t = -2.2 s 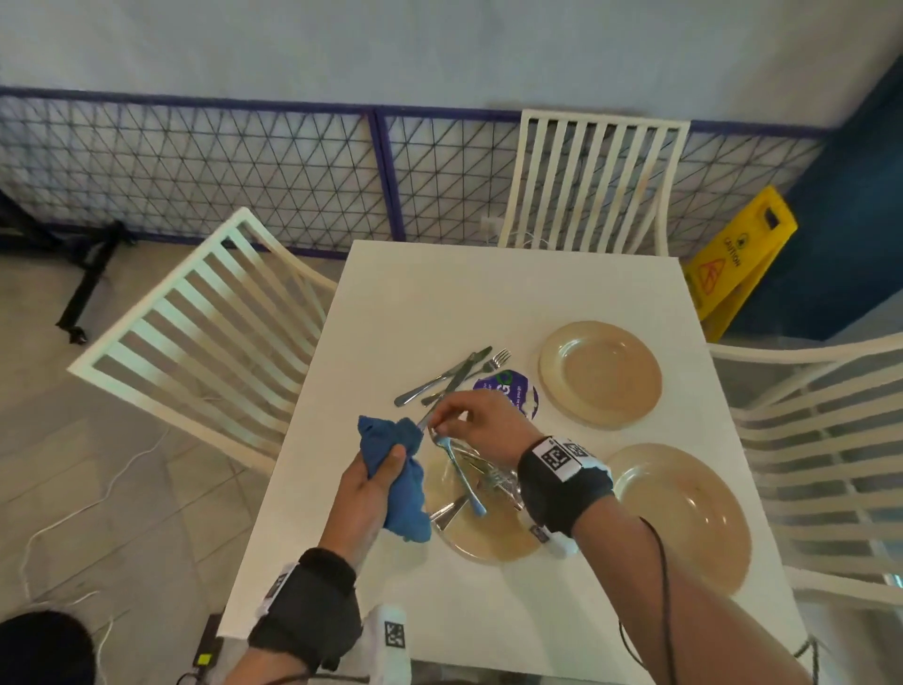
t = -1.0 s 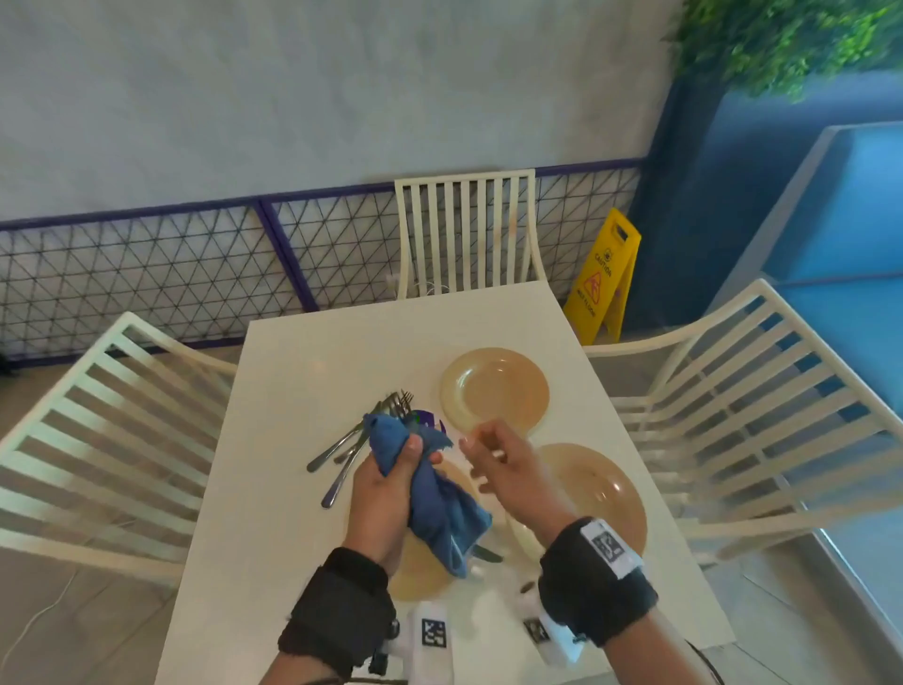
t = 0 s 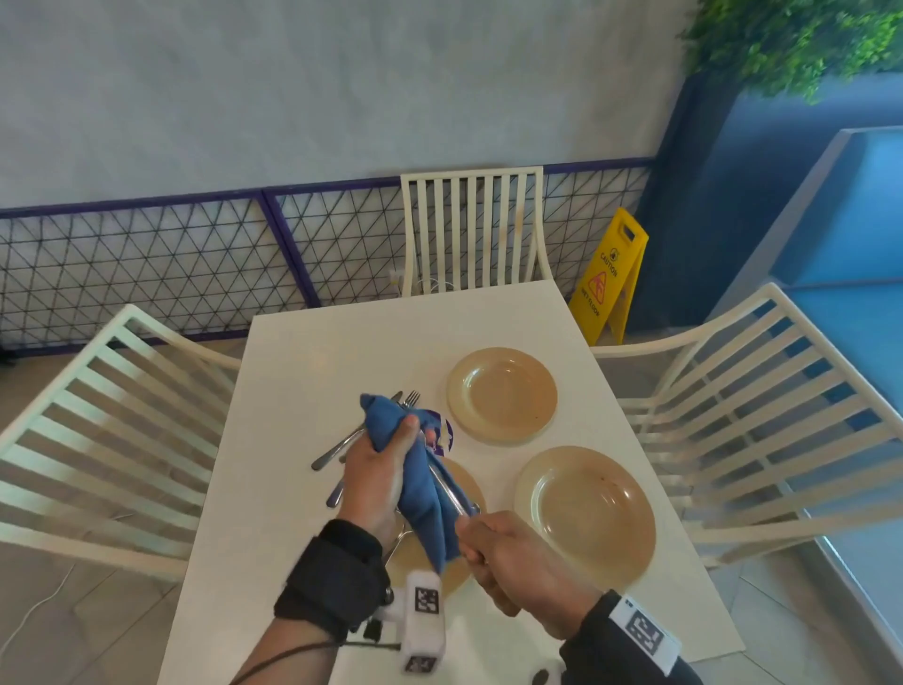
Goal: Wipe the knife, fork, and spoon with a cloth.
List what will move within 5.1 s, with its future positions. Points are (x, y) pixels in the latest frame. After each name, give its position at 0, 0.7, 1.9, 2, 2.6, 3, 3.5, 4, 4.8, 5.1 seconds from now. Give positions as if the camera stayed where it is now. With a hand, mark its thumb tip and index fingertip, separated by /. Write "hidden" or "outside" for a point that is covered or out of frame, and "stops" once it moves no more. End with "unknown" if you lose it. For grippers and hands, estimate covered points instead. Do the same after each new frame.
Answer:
blue cloth: (415, 473) (420, 481) (319, 492) (303, 516) (233, 559) (258, 558) (281, 569) (375, 526) (401, 477) (408, 465)
silver fork: (435, 470) (430, 472) (344, 433) (346, 448) (363, 463) stops
silver fork: (378, 560) (378, 560) (378, 560) (378, 560) (378, 560) (378, 560) (387, 562) (380, 551) (413, 502) (424, 479)
left hand: (413, 417)/(422, 428) (427, 453)/(438, 461) (333, 485)/(331, 493) (318, 506)/(314, 515) (246, 535)/(248, 548) (270, 538)/(268, 547) (302, 541)/(302, 546) (397, 495)/(396, 494) (400, 424)/(410, 446) (398, 409)/(414, 425)
right hand: (465, 522)/(481, 554) (452, 510)/(449, 544) (361, 405)/(358, 416) (376, 399)/(373, 406) (404, 426)/(404, 424) (394, 529)/(415, 544) (412, 543)/(412, 550) (398, 526)/(398, 532) (423, 519)/(421, 526) (448, 503)/(453, 532)

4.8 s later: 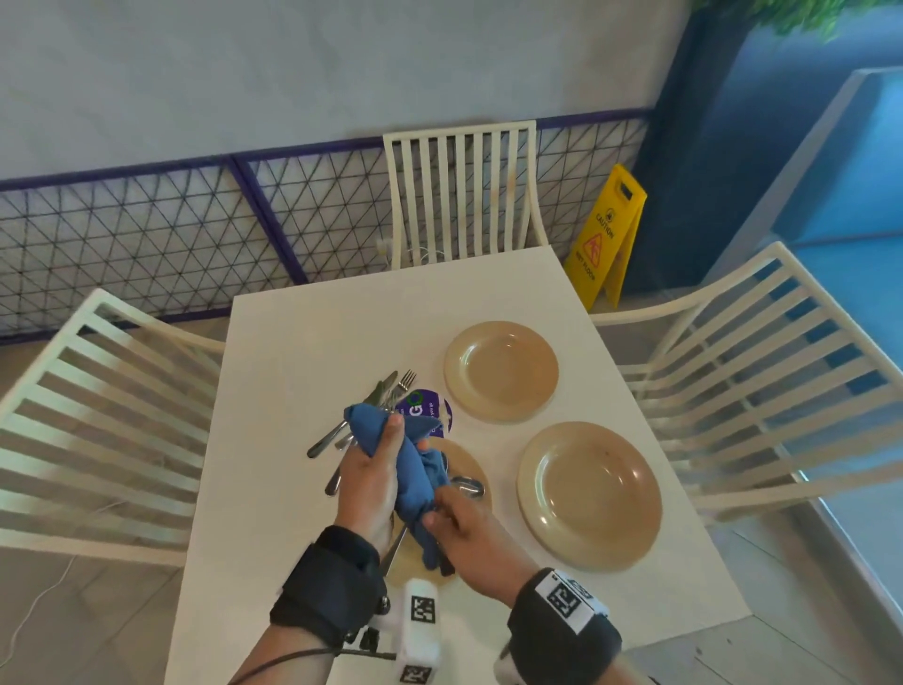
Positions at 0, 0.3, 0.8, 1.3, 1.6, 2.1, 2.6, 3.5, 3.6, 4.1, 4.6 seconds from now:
blue cloth: (402, 469) (409, 457) (410, 458) (409, 461) (419, 482) (359, 531) (335, 505) (258, 542) (269, 539) (296, 551) (343, 516)
silver fork: (416, 494) (427, 471) (438, 476) (429, 486) (429, 492) (386, 444) (369, 451) stops
silver spoon: hidden hidden hidden hidden hidden hidden hidden hidden hidden (421, 489) (422, 463)
left hand: (399, 414)/(410, 435) (395, 399)/(413, 413) (405, 407)/(424, 419) (395, 413)/(425, 427) (426, 442)/(437, 460) (381, 499)/(377, 528) (349, 483)/(341, 509) (275, 520)/(274, 536) (284, 518)/(282, 535) (311, 530)/(309, 535) (352, 486)/(353, 491)
right hand: (428, 512)/(426, 519) (453, 497)/(460, 527) (459, 510)/(473, 544) (462, 502)/(460, 539) (467, 477)/(467, 502) (391, 417)/(384, 426) (377, 422)/(371, 434) (379, 419)/(373, 416) (390, 429)/(383, 433) (428, 495)/(428, 491) (424, 460)/(423, 466)

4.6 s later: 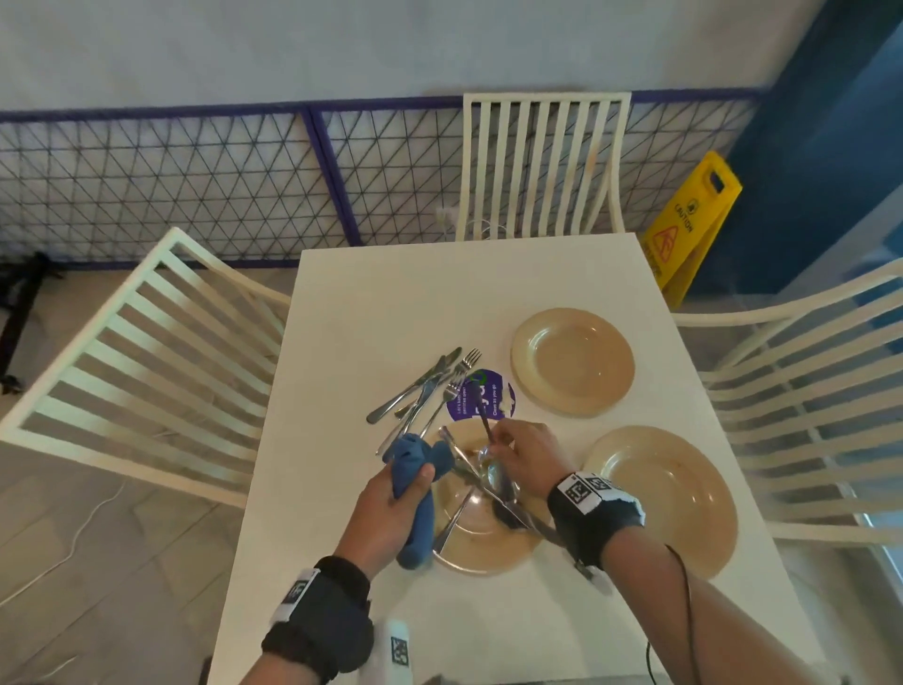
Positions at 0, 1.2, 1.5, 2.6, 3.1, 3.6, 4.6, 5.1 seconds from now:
blue cloth: (415, 491) (489, 448) (540, 488) (503, 432) (477, 390) (485, 417) (407, 487) (315, 510)
silver spoon: (492, 448) (584, 419) (562, 415) (511, 452) (511, 459) (492, 448) (443, 425) (424, 423)
left hand: (428, 463)/(424, 467) (489, 445)/(510, 436) (551, 478)/(544, 425) (520, 416)/(522, 405) (474, 354)/(472, 366) (485, 397)/(489, 397) (417, 469)/(413, 485) (325, 510)/(328, 501)
right hand: (494, 445)/(492, 451) (575, 423)/(575, 426) (564, 443)/(551, 439) (526, 452)/(514, 458) (528, 477)/(517, 482) (522, 461)/(510, 479) (462, 378)/(458, 390) (447, 392)/(441, 392)

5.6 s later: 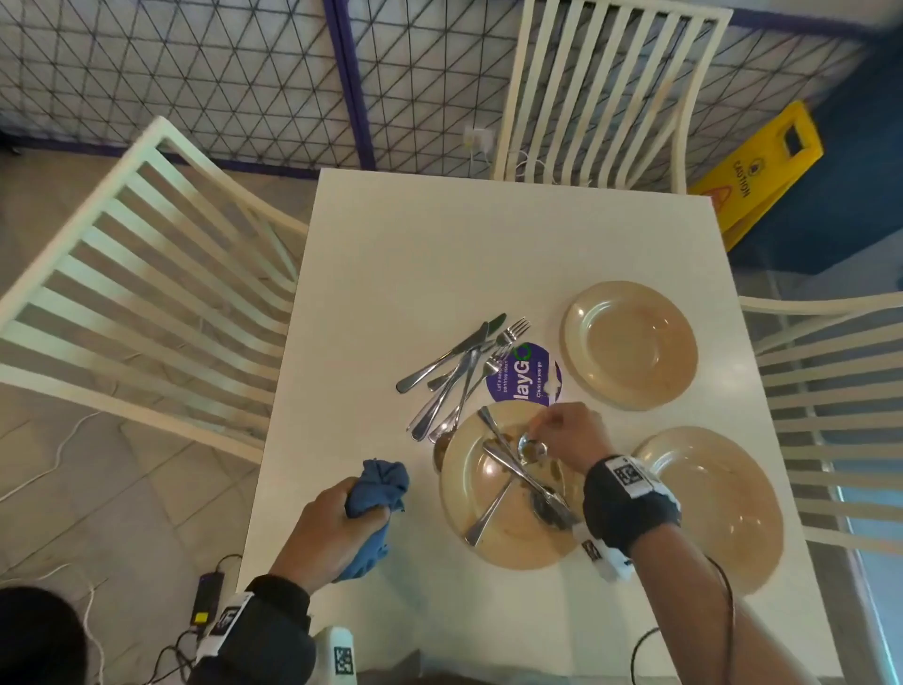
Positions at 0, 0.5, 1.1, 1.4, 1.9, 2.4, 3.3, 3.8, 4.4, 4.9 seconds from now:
blue cloth: (374, 511) (411, 534) (483, 510) (574, 499) (611, 459) (591, 510) (554, 539) (438, 516) (333, 519) (372, 516)
silver table knife: (540, 489) (548, 500) (571, 530) (616, 553) (664, 569) (605, 545) (615, 463) (505, 416) (472, 396) (477, 398)
left hand: (386, 509)/(384, 500) (422, 534)/(420, 515) (481, 490)/(492, 484) (590, 472)/(591, 477) (615, 426)/(624, 436) (601, 494)/(612, 485) (562, 528)/(584, 532) (452, 508)/(452, 509) (349, 508)/(352, 504) (387, 510)/(384, 496)
right hand: (538, 423)/(532, 433) (558, 500)/(562, 495) (559, 531)/(557, 536) (601, 550)/(586, 551) (647, 556)/(645, 577) (645, 509)/(639, 517) (658, 391)/(635, 398) (548, 361)/(540, 370) (516, 358)/(511, 363) (542, 491)/(543, 490)

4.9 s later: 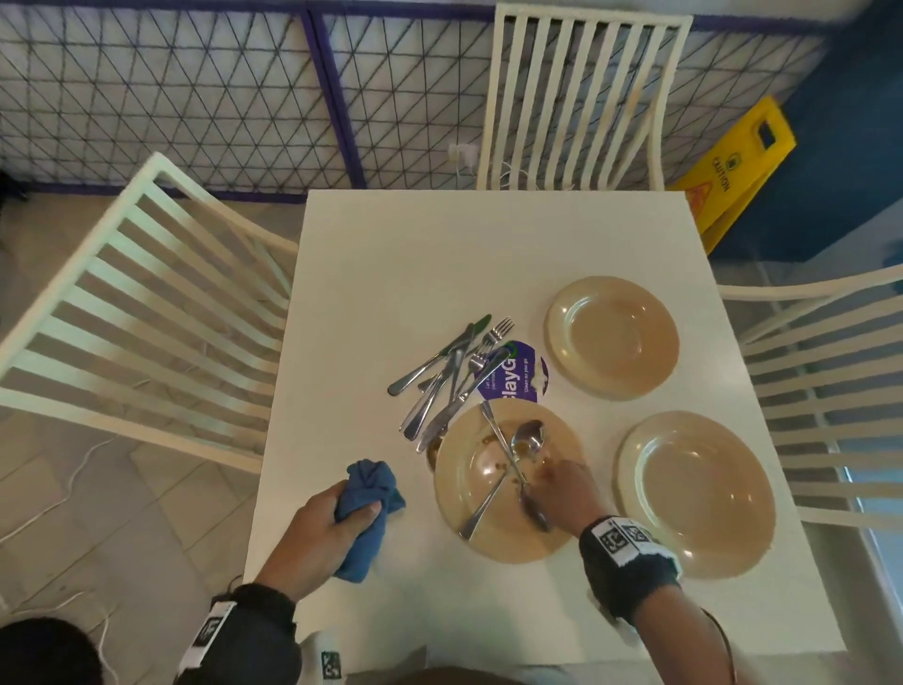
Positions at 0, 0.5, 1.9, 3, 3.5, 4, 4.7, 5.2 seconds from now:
blue cloth: (365, 511) (419, 494) (596, 496) (534, 492) (386, 478) (347, 489) (404, 497) (456, 497)
silver spoon: (514, 466) (508, 459) (580, 459) (576, 422) (479, 395) (443, 386) stops
silver spoon: (501, 480) (501, 480) (501, 480) (501, 480) (501, 480) (501, 480) (510, 483) (537, 507)
left hand: (379, 504)/(377, 492) (432, 489)/(414, 463) (603, 510)/(615, 479) (532, 476)/(538, 461) (396, 480)/(401, 481) (363, 489)/(355, 485) (412, 508)/(421, 486) (469, 509)/(464, 468)
right hand: (534, 482)/(535, 482) (529, 500)/(532, 489) (609, 531)/(605, 519) (589, 396)/(573, 402) (498, 375)/(495, 382) (475, 383)/(469, 379) (496, 504)/(504, 506) (547, 526)/(541, 542)

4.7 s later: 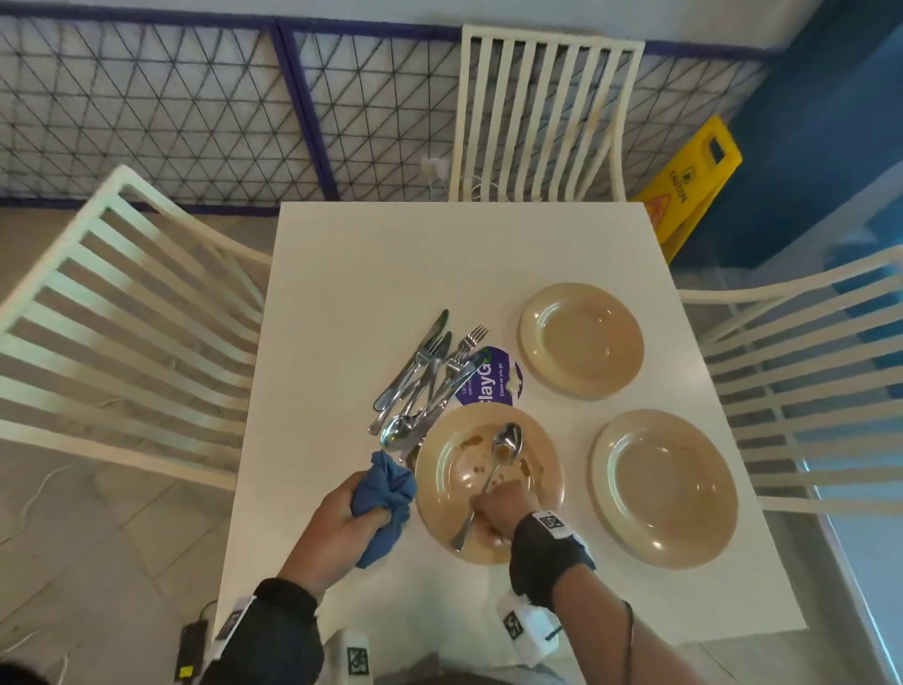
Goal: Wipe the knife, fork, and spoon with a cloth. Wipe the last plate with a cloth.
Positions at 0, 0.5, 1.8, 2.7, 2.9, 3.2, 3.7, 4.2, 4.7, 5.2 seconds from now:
blue cloth: (384, 501) (435, 499) (599, 420) (577, 560) (571, 539) (533, 509) (463, 486) (318, 481) (369, 470) (512, 481)
silver spoon: (488, 484) (515, 506) (634, 492) (567, 590) (564, 583) (523, 537) (481, 425) (435, 385) (425, 387) (425, 387)
left hand: (392, 512)/(401, 490) (448, 510)/(442, 470) (600, 417)/(612, 403) (598, 555)/(599, 546) (579, 526)/(590, 527) (537, 493)/(556, 493) (467, 477)/(476, 486) (324, 483)/(330, 470) (365, 476)/(378, 463) (510, 500)/(510, 443)
right hand: (475, 506)/(483, 508) (525, 524)/(519, 540) (647, 513)/(632, 542) (595, 513)/(587, 524) (586, 470)/(579, 482) (554, 425)/(545, 437) (499, 363)/(492, 373) (468, 350)/(468, 351) (524, 400)/(529, 395) (550, 520)/(546, 487)

